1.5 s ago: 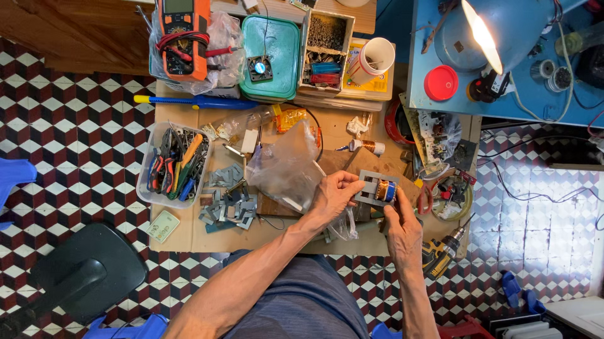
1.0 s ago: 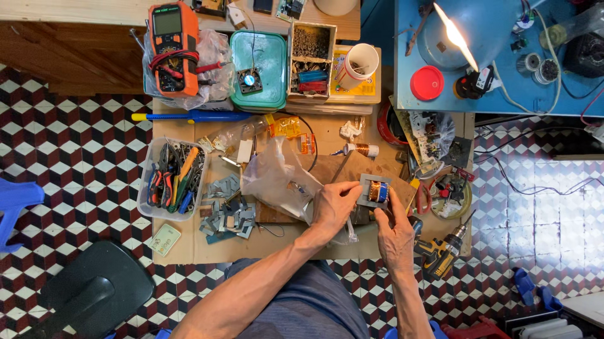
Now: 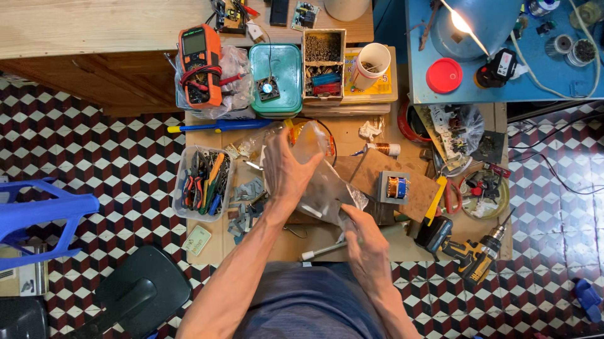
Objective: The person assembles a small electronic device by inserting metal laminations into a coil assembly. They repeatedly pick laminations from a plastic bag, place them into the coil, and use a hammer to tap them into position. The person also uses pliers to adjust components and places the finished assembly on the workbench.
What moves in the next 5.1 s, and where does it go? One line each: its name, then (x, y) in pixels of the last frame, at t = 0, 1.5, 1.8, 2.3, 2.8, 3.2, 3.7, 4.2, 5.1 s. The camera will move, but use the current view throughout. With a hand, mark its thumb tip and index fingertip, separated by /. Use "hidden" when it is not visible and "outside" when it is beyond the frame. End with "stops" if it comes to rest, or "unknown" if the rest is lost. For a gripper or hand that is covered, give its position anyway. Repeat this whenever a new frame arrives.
clear plastic bag of laminations: (316, 179) (330, 194) (331, 196) (328, 196) (323, 204) (326, 204) (327, 199) (323, 204) (324, 168)
left hand: (316, 153)/(290, 131) (305, 200)/(309, 199) (301, 209)/(305, 213) (295, 202)/(304, 204) (292, 208)/(302, 196) (284, 205)/(295, 190) (284, 208)/(293, 192) (287, 207)/(297, 193) (270, 177)/(268, 161)
right hand: (352, 228)/(350, 209) (343, 204)/(348, 213) (337, 204)/(340, 213) (356, 200)/(357, 198) (315, 206)/(311, 185) (322, 201)/(314, 188) (338, 197)/(335, 186) (331, 195)/(328, 189) (319, 195)/(336, 171)

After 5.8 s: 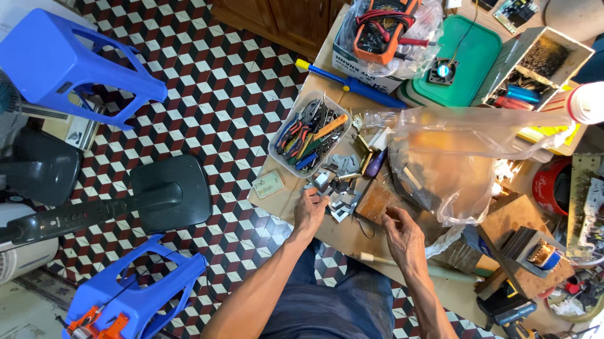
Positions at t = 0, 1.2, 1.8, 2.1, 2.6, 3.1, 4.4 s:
transformer with copper coil, blue tape and grey laminations: (535, 252) (535, 252) (535, 252) (535, 252) (530, 221) (509, 208) (501, 210)
clear plastic bag of laminations: (444, 160) (461, 176) (463, 186) (501, 181) stops
left hand: (327, 198)/(314, 191) (430, 197)/(460, 188) (499, 208)/(499, 175) (602, 291)/outside outside/(602, 233) outside (550, 252)/(599, 218)
right hand: (387, 218)/(390, 211) (488, 199)/(485, 193) (523, 276)/(537, 265) outside/(590, 301) (577, 255)/(559, 242) (584, 245)/(562, 234) (567, 262)/(546, 247)

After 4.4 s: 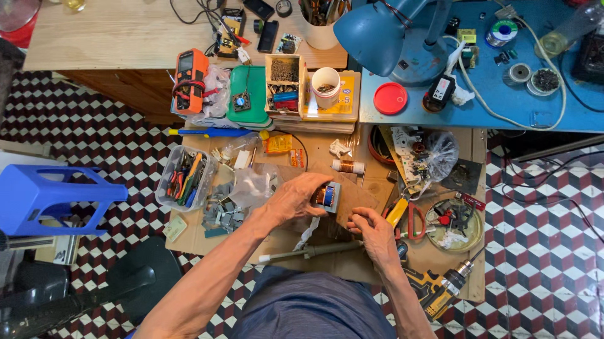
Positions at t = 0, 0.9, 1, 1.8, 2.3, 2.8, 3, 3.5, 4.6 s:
transformer with copper coil, blue tape and grey laminations: (326, 196) (334, 207) (335, 209) (338, 206) (333, 207) (333, 209) (331, 206) (322, 197) (322, 192)
left hand: (323, 213)/(331, 177) (316, 224)/(324, 182) (316, 223)/(324, 184) (319, 217)/(317, 184) (315, 226)/(317, 182) (320, 223)/(327, 186) (323, 219)/(325, 184) (324, 209)/(321, 190) (300, 186)/(316, 186)
right hand: (357, 215)/(353, 210) (315, 224)/(322, 184) (319, 224)/(322, 182) (308, 207)/(336, 202) (344, 225)/(349, 225) (351, 225)/(340, 217) (350, 220)/(337, 215) (350, 211)/(339, 204) (331, 198)/(329, 188)

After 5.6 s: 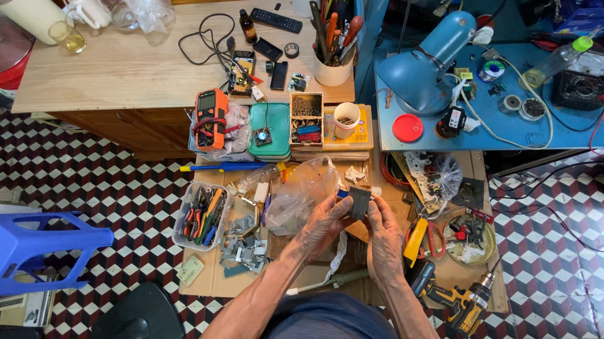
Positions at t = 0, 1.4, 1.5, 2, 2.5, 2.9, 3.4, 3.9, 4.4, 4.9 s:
left hand: (346, 199)/(358, 195) (354, 227)/(352, 194) (352, 226)/(350, 193) (349, 228)/(351, 194) (351, 228)/(352, 193) (349, 229)/(351, 195) (352, 227)/(353, 194) (351, 221)/(352, 192) stops
right hand: (374, 206)/(367, 193) (371, 204)/(367, 198) (369, 205)/(367, 199) (364, 207)/(365, 202) (361, 209)/(364, 203) (362, 208)/(363, 202) (346, 215)/(368, 203) stops

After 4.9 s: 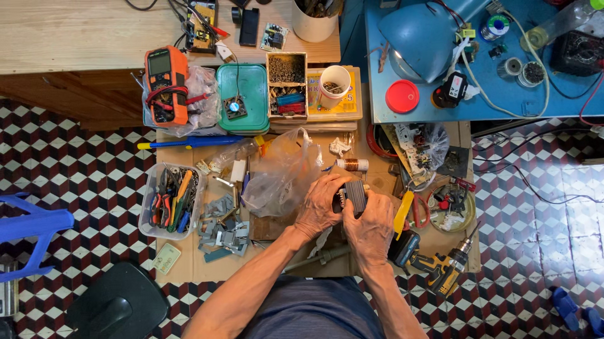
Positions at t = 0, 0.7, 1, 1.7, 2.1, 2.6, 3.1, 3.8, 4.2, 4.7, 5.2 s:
transformer with copper coil, blue tape and grey laminations: (353, 196) (359, 197) (360, 197) (361, 195) (368, 198) (377, 203) (362, 210) (238, 264) (203, 282) (172, 283) (165, 248)
clear plastic bag of laminations: (280, 175) (280, 175) (280, 175) (280, 175) (280, 175) (280, 175) (280, 175) (280, 175) (280, 175) (280, 175) (303, 184)
left hand: (351, 206)/(349, 179) (356, 219)/(347, 175) (354, 213)/(350, 179) (355, 211)/(349, 177) (360, 216)/(368, 178) (359, 204)/(351, 186) (344, 213)/(354, 193) (215, 280)/(226, 255) (180, 288)/(200, 263) (162, 278)/(188, 258) (148, 245)/(178, 229)
right hand: (350, 203)/(368, 192) (379, 205)/(387, 192) (353, 206)/(379, 187) (355, 199)/(379, 183) (376, 198)/(373, 190) (396, 206)/(383, 197) (385, 213)/(372, 197) (264, 246)/(262, 231) (228, 273)/(234, 256) (254, 249)/(270, 237) (311, 185)/(311, 192)

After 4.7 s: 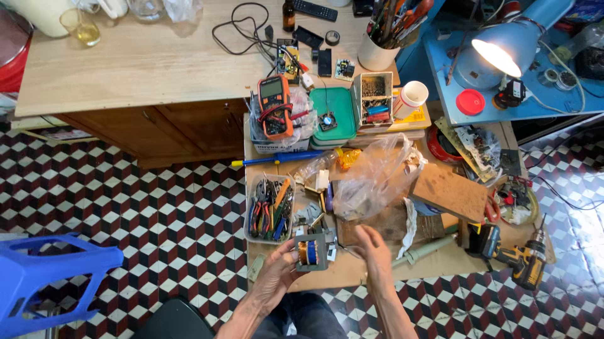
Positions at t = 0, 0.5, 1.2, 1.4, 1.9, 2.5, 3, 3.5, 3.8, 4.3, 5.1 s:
transformer with copper coil, blue tape and grey laminations: (311, 252) (282, 235) (175, 115) (172, 89) (202, 71) (260, 89) (254, 94) (216, 71) stops
clear plastic bag of laminations: (373, 181) (373, 184) (252, 82) (238, 76) (237, 73) (228, 81) stops
left hand: (297, 251)/(306, 240) (266, 230)/(276, 224) (155, 109)/(176, 115) (155, 85)/(173, 90) (188, 65)/(204, 70) (251, 80)/(260, 84) (244, 85)/(249, 90) (193, 84)/(201, 82) (231, 226)/(233, 238) (266, 280)/(268, 276) (336, 241)/(332, 238)
right hand: (359, 230)/(361, 226) (374, 188)/(373, 196) (259, 96)/(262, 90) (245, 84)/(246, 80) (233, 73)/(244, 78) (270, 94)/(269, 99) (251, 85)/(255, 94) (213, 227)/(221, 227) (280, 318)/(280, 312) outside (402, 289)/(391, 287)

